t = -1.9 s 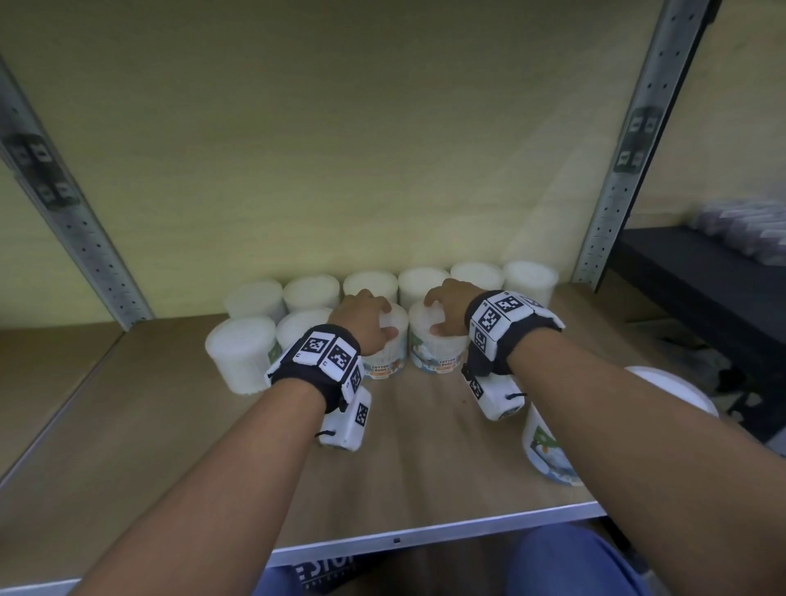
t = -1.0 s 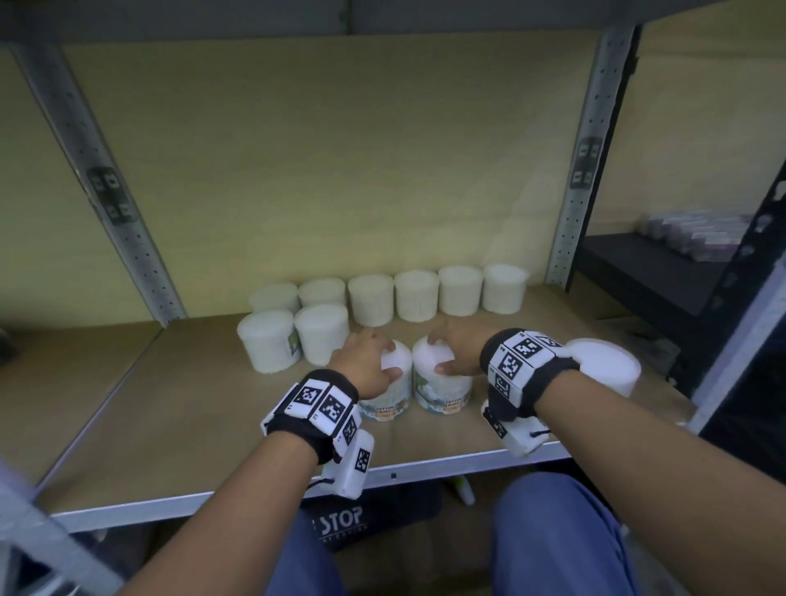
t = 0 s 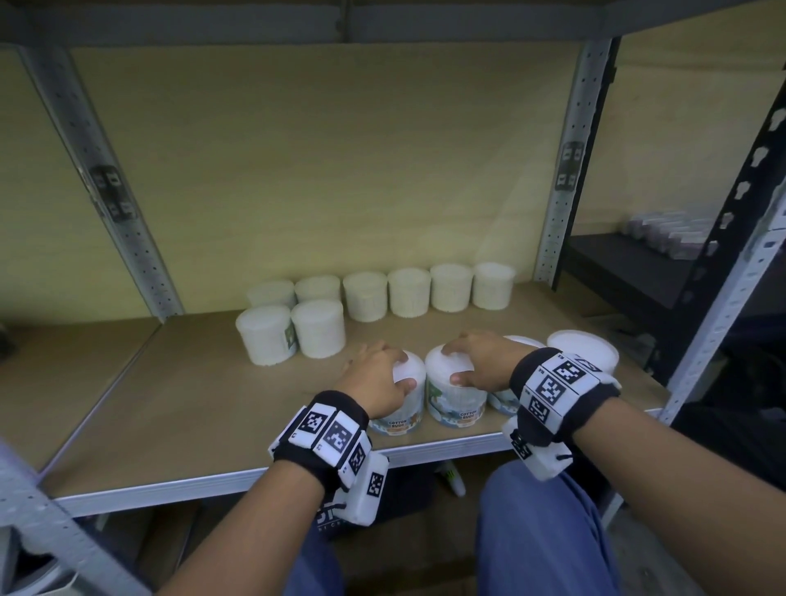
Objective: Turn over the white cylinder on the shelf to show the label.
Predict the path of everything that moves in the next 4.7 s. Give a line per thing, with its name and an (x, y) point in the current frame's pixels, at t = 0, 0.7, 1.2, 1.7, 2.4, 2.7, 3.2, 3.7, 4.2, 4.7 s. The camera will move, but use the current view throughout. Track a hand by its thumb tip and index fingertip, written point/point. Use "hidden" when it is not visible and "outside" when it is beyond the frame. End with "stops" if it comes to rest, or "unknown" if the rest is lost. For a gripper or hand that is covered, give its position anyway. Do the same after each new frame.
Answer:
white cylindrical tub with label: (454, 388) (436, 409) stops
left hand: (415, 377)/(405, 354) (311, 344)/(313, 328) (266, 310)/(257, 301) (275, 317)/(267, 303) stops
right hand: (449, 375)/(443, 346) (367, 327)/(365, 315) (305, 306)/(317, 294) (308, 323)/(318, 300) (309, 313)/(309, 299) (300, 317)/(318, 297) (310, 309)/(304, 294) (311, 320)/(312, 300) (299, 317)/(317, 299) (315, 318)/(309, 297)

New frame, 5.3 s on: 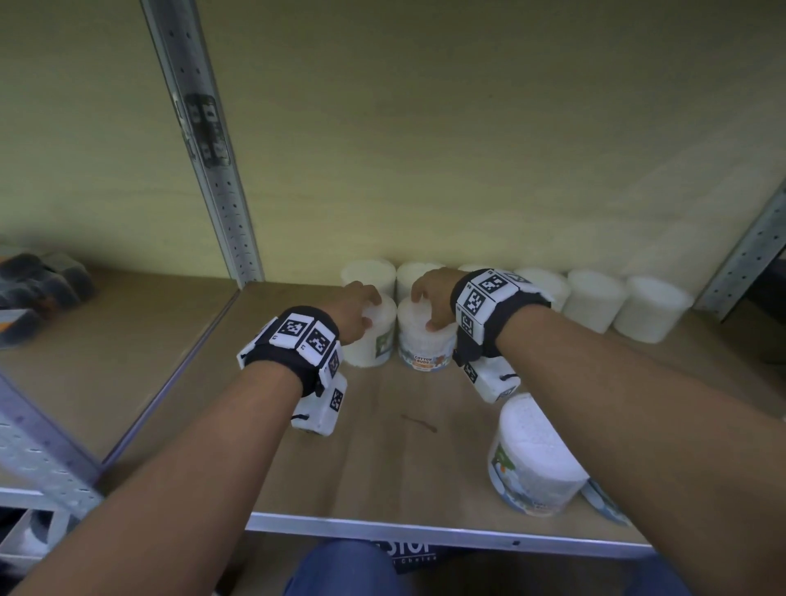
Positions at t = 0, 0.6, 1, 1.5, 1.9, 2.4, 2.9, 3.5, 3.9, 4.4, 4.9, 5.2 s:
white cylindrical tub with label: (372, 334) (374, 333) (374, 332) (373, 333) (370, 332) (364, 343) (339, 406) (357, 467) (372, 473) (391, 496) hidden hidden
white cylindrical tub with label: (425, 335) (425, 335) (424, 335) (423, 336) (423, 336) (420, 347) (413, 410) (442, 472) (456, 473) (468, 468) hidden hidden
left hand: (368, 319)/(375, 299) (383, 308)/(361, 294) (372, 314)/(374, 291) (384, 307)/(359, 294) (373, 315)/(371, 290) (367, 324)/(368, 296) (342, 387)/(346, 350) (360, 440)/(366, 394) (375, 449)/(381, 409) (529, 317)/(538, 289) (623, 276)/(613, 256) (623, 280)/(610, 270)
right hand: (424, 321)/(422, 296) (430, 324)/(425, 295) (431, 324)/(424, 294) (427, 322)/(420, 292) (425, 336)/(424, 312) (438, 333)/(428, 306) (415, 401)/(404, 354) (445, 463)/(421, 406) (459, 463)/(433, 407) (653, 300)/(619, 289) (682, 283)/(685, 276) (649, 286)/(666, 282)

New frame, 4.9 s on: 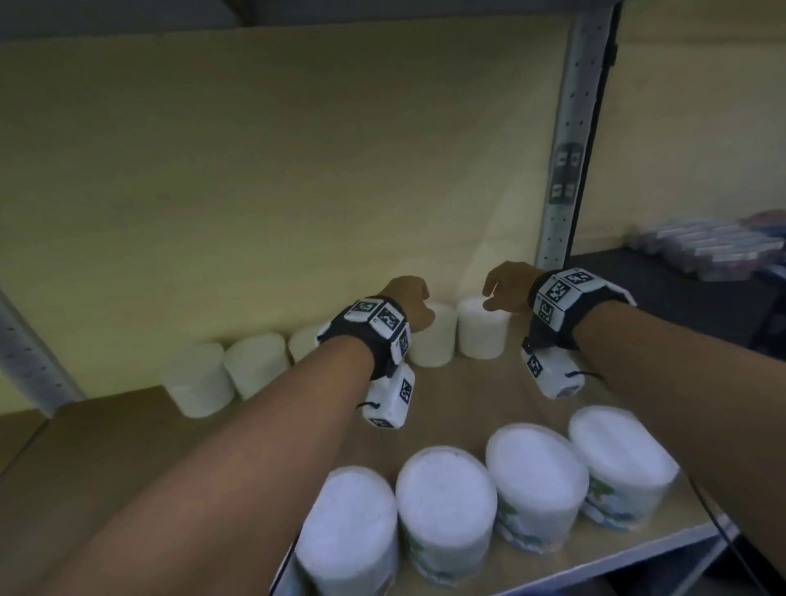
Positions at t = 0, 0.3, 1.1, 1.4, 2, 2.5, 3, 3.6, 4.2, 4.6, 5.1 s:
left hand: (428, 311)/(423, 292) (444, 310)/(435, 301) (448, 318)/(436, 298) (446, 319)/(436, 299) stops
right hand: (483, 304)/(490, 294) (467, 309)/(486, 299) (476, 316)/(480, 294) (486, 303)/(472, 294) (474, 315)/(481, 295) (467, 311)/(483, 298) (486, 316)/(472, 296) (470, 318)/(476, 295) (471, 311)/(487, 296) (486, 313)/(473, 293) (486, 313)/(474, 291)

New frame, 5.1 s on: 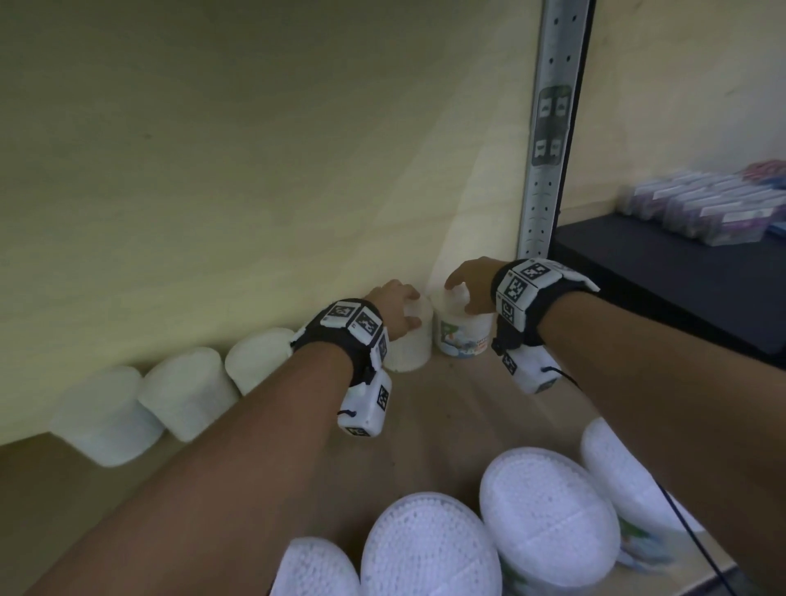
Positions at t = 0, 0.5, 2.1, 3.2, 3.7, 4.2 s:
white cylindrical tub with label: (463, 326) (462, 326) (462, 326) hidden (517, 380) (543, 402)
white cylindrical tub with label: (409, 335) (407, 333) (407, 333) hidden hidden (475, 419)
left hand: (418, 319)/(413, 293) (414, 300)/(400, 286) (400, 315)/(415, 294) unknown

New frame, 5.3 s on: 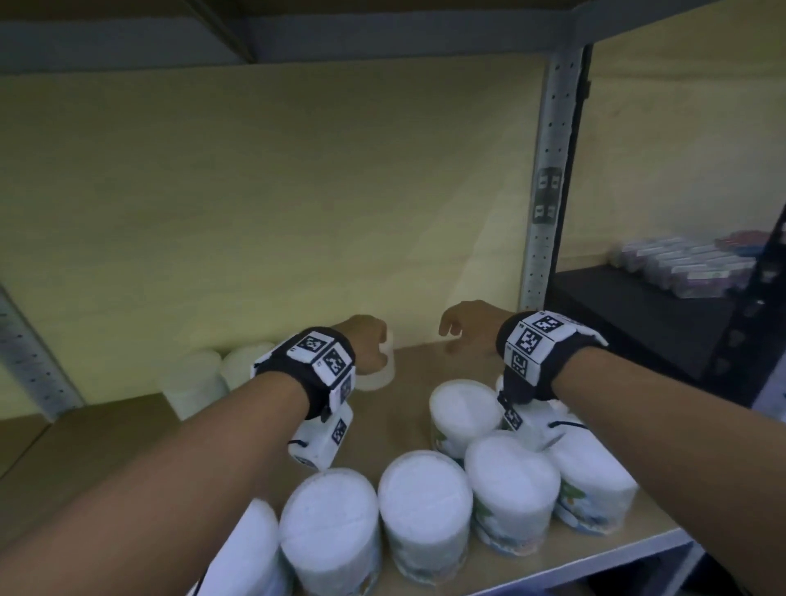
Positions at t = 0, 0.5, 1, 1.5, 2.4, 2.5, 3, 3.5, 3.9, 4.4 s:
white cylindrical tub with label: (377, 365) (377, 365) (364, 360) stops
left hand: (383, 354)/(382, 332) (314, 351)/(306, 331) (326, 346)/(313, 334) (328, 350)/(315, 332) (328, 350)/(316, 336) (328, 351)/(316, 337) (328, 351)/(316, 337) (328, 350)/(317, 336) (328, 350)/(317, 336) (312, 358)/(329, 335)
right hand: (446, 347)/(443, 332) (362, 334)/(373, 322) (357, 350)/(370, 328) (372, 335)/(361, 326) (359, 332)/(360, 321) (349, 337)/(368, 323) (365, 340)/(356, 327) (353, 345)/(370, 326) (371, 341)/(358, 326) (369, 346)/(359, 326)

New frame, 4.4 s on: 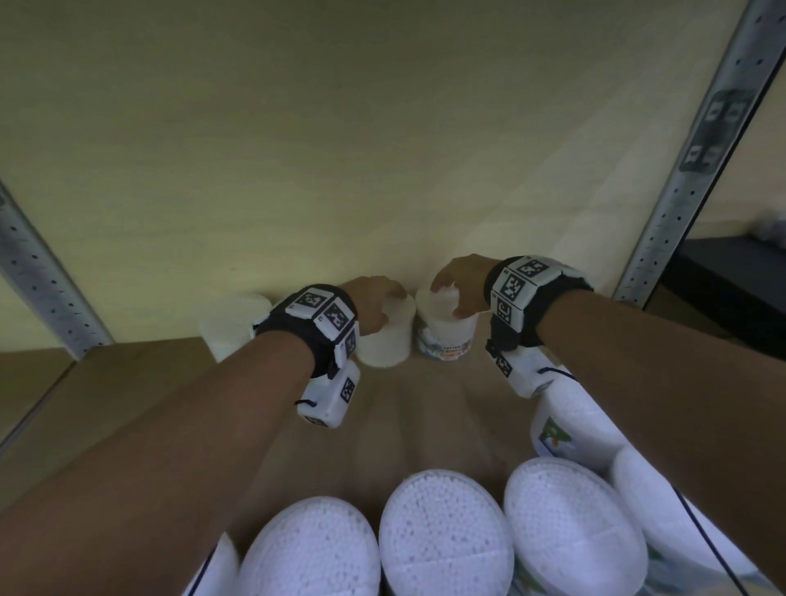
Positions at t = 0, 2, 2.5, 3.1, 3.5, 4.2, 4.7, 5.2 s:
white cylindrical tub with label: (445, 324) (444, 325) (461, 359) (467, 401) (481, 416) (491, 442) stops
white cylindrical tub with label: (386, 332) (385, 331) (395, 363) (412, 422) (420, 432) (407, 437) stops
white cylindrical tub with label: (297, 316) (297, 316) (297, 316) (297, 316) (297, 316) (297, 316) (297, 316) (288, 340)
white cylindrical tub with label: (233, 326) (233, 326) (233, 326) (233, 326) (233, 326) (233, 326) (233, 326) (240, 341)
left hand: (381, 317)/(399, 291) (373, 311)/(394, 290) (389, 337)/(409, 320) (409, 411)/(424, 369) (413, 435)/(431, 386) (364, 382)/(375, 343) (233, 333)/(231, 305) (248, 322)/(242, 299)
right hand: (452, 309)/(435, 283) (454, 312)/(438, 284) (467, 333)/(454, 308) (471, 404)/(460, 374) (485, 438)/(459, 370) (457, 371)/(455, 342) (345, 315)/(346, 294) (295, 324)/(310, 296)

